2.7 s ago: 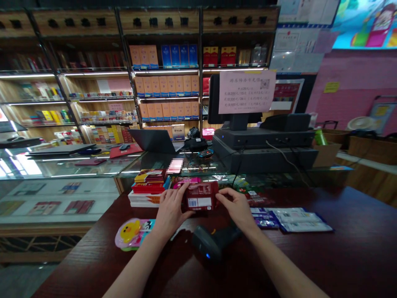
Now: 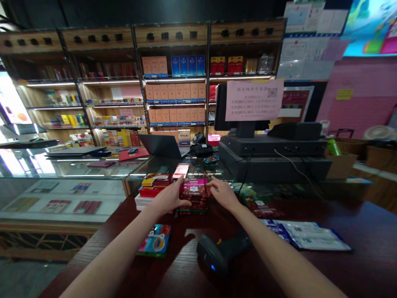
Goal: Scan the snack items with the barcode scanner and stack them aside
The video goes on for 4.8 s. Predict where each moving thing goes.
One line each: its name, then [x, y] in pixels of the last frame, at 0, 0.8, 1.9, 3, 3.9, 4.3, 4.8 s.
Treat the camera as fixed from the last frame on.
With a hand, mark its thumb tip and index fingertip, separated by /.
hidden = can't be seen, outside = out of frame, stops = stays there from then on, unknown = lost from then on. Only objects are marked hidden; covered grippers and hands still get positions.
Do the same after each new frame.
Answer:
left hand: [191, 205]/[186, 178] [193, 200]/[190, 186] [185, 203]/[188, 190] [182, 201]/[186, 186] [211, 204]/[213, 187] [231, 208]/[233, 193] [245, 215]/[247, 201]
right hand: [213, 188]/[206, 187] [207, 191]/[205, 189] [203, 196]/[203, 189] [202, 195]/[202, 186] [238, 199]/[235, 188] [265, 203]/[262, 193] [279, 205]/[276, 200]

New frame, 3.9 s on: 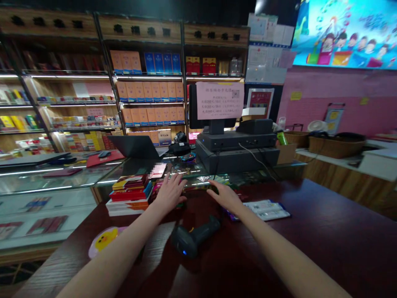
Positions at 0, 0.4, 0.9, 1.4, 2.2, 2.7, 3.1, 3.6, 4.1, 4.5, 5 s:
red and green snack packet: [239, 194] [239, 194] [239, 194] [232, 191] [233, 193] [234, 191] [224, 183] [199, 183] [173, 192] [164, 195] [161, 199]
left hand: [185, 198]/[186, 182] [203, 199]/[205, 185] [216, 203]/[218, 191] [218, 202]/[223, 191] [215, 197]/[222, 197] [217, 189]/[219, 190] [209, 182]/[209, 183] [184, 184]/[183, 186] [160, 195]/[159, 179] [168, 210]/[158, 181] [162, 210]/[157, 184]
right hand: [209, 190]/[207, 181] [231, 190]/[229, 182] [243, 190]/[241, 186] [243, 191]/[241, 189] [246, 196]/[239, 192] [245, 200]/[235, 193] [235, 191]/[233, 188] [214, 182]/[218, 186] [191, 187]/[192, 189] [184, 186]/[186, 190] [179, 190]/[182, 192]

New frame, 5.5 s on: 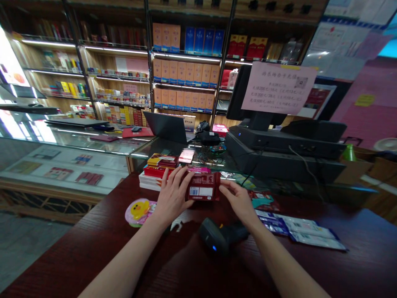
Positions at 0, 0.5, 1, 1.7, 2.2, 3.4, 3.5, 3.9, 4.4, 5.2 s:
red and green snack packet: [202, 185] [191, 178] [193, 178] [191, 177] [191, 177] [201, 183] [202, 185] [203, 184] [205, 182] [203, 173]
black barcode scanner: [221, 236] [222, 236] [217, 228] [210, 225] [213, 227] [219, 234] stops
left hand: [190, 197]/[194, 172] [183, 190]/[183, 168] [184, 189]/[183, 168] [183, 188]/[181, 168] [183, 189]/[181, 168] [190, 193]/[191, 172] [192, 194]/[192, 173] [193, 198]/[190, 170] [186, 184]/[187, 176] [183, 171]/[186, 172]
right hand: [220, 187]/[216, 183] [235, 249]/[222, 223] [231, 237]/[217, 215] [219, 237]/[211, 216] [222, 240]/[212, 217] [216, 186]/[213, 180] [215, 186]/[212, 184] [217, 184]/[215, 187] [221, 181]/[219, 183] [223, 177]/[216, 174]

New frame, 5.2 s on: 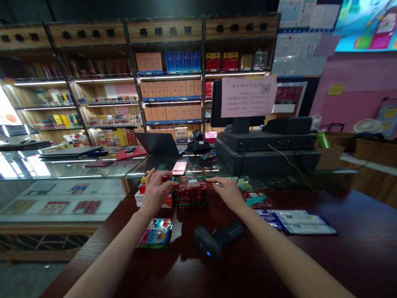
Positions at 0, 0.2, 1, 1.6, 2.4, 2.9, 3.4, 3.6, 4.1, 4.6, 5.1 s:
left hand: [174, 184]/[176, 184] [174, 182]/[177, 181] [174, 180]/[176, 181] [172, 182]/[178, 180] [178, 183]/[185, 177] [202, 191]/[205, 181] [230, 197]/[231, 185] [238, 202]/[240, 189] [244, 200]/[247, 196] [244, 201]/[248, 201] [244, 198]/[249, 201]
right hand: [211, 183]/[205, 181] [209, 181]/[203, 178] [210, 182]/[199, 178] [213, 187]/[200, 176] [227, 191]/[215, 180] [244, 197]/[237, 187] [265, 198]/[260, 189] [268, 199]/[263, 191] [270, 200]/[265, 196] [271, 200]/[264, 198] [275, 198]/[265, 192]

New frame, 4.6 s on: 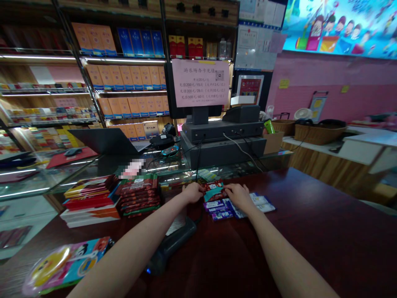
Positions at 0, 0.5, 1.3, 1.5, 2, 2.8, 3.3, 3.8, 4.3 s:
red and teal snack packet: [214, 191] [213, 188] [177, 191] [171, 194] [139, 206] [135, 213] [132, 216] [128, 218] [119, 211]
left hand: [202, 195]/[206, 195] [199, 194]/[204, 195] [153, 205]/[169, 190] [151, 208]/[162, 194] [131, 213]/[130, 204] [141, 226]/[113, 194] [136, 227]/[127, 192] [131, 227]/[126, 197] [121, 221]/[111, 195]
right hand: [227, 189]/[222, 188] [228, 187]/[221, 183] [200, 196]/[194, 184] [194, 197]/[190, 189] [167, 199]/[167, 200] [160, 199]/[169, 206] [155, 203]/[164, 210] [153, 205]/[158, 209] [165, 247]/[158, 226]

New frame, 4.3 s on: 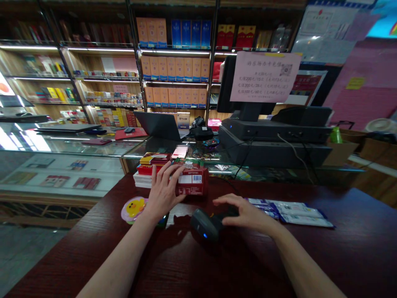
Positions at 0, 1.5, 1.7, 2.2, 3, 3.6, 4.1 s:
red and teal snack packet: [192, 181] [179, 174] [179, 174] [180, 174] [197, 186] [201, 188] [204, 183]
black barcode scanner: [212, 224] [212, 202] [212, 212] [212, 228] stops
left hand: [184, 191]/[183, 167] [172, 184]/[169, 163] [172, 184]/[169, 162] [173, 183]/[169, 163] [188, 193]/[189, 172] [190, 196]/[191, 171] [186, 183]/[183, 161]
right hand: [222, 221]/[213, 203] [217, 216]/[211, 195] [220, 226]/[210, 200] [227, 240]/[211, 221] [216, 191]/[214, 178] [214, 193]/[215, 194] [220, 185]/[223, 189]

